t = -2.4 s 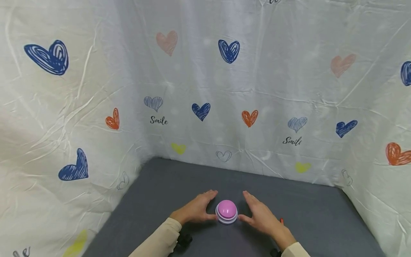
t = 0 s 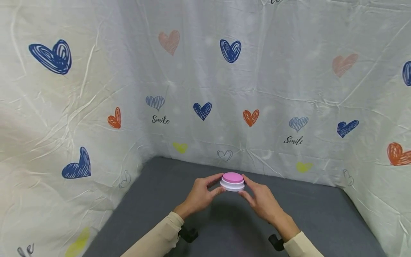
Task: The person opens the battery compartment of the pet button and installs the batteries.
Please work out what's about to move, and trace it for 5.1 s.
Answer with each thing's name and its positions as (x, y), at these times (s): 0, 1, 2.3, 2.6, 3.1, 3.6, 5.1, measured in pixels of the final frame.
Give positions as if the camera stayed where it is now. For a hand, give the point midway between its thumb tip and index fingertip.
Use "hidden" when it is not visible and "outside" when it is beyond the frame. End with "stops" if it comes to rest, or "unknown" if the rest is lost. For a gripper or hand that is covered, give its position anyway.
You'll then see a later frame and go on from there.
pink and white pet button: (232, 181) (232, 180) (228, 204) (228, 212) stops
left hand: (213, 180) (210, 178) (208, 198) (208, 205) stops
right hand: (227, 182) (228, 180) (225, 202) (224, 209) (224, 210) (223, 205) (221, 207)

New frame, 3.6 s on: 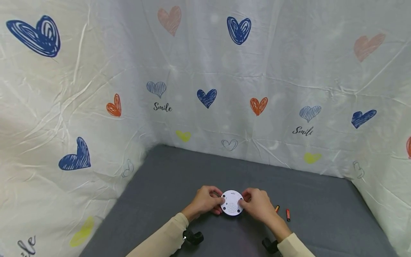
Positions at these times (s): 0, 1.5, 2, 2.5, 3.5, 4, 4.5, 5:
right hand: (227, 197) (224, 198) (225, 195) (219, 195) stops

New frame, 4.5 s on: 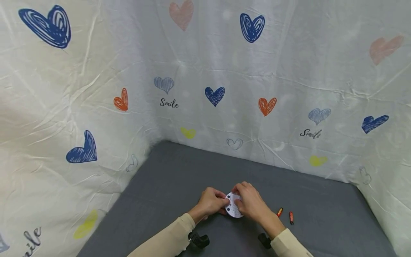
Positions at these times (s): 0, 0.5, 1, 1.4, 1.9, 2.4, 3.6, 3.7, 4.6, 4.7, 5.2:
white battery cover: (236, 198) (236, 198) (234, 198) (234, 198) (247, 191) (282, 195) (303, 225) stops
right hand: (222, 194) (221, 195) (221, 193) (222, 192) (233, 185) (266, 188) (285, 215) (285, 216) (275, 212) stops

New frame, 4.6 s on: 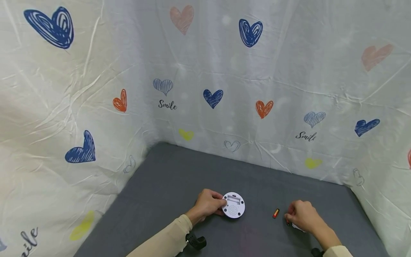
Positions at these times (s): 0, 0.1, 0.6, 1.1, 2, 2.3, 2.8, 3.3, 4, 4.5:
orange and black battery: (288, 219) (287, 219) (288, 213) (284, 204) (262, 191) (253, 190) (241, 194) (236, 196) (232, 197) (232, 197)
right hand: (272, 213) (271, 214) (272, 213) (268, 204) (248, 191) (239, 190) (228, 194) (223, 196) stops

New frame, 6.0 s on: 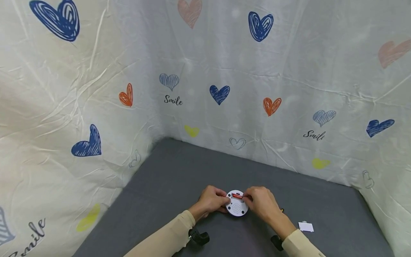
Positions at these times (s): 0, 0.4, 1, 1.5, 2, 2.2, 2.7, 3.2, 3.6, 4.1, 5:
right hand: (231, 196) (230, 196) (230, 196) (239, 187) (252, 186) (255, 188) (260, 197) (262, 208) (262, 212) stops

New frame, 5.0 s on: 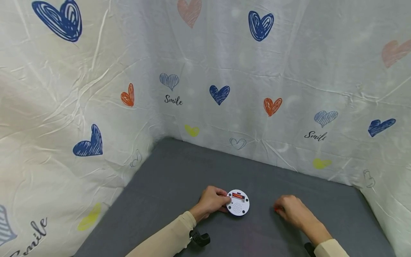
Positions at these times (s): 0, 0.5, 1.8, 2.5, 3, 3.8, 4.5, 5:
orange and black battery: (277, 209) (269, 203) (257, 204) (262, 203) (263, 204) (264, 205) (263, 205) hidden
right hand: (260, 209) (254, 202) (244, 202) (251, 202) (253, 200) (251, 197) (249, 200) (250, 204)

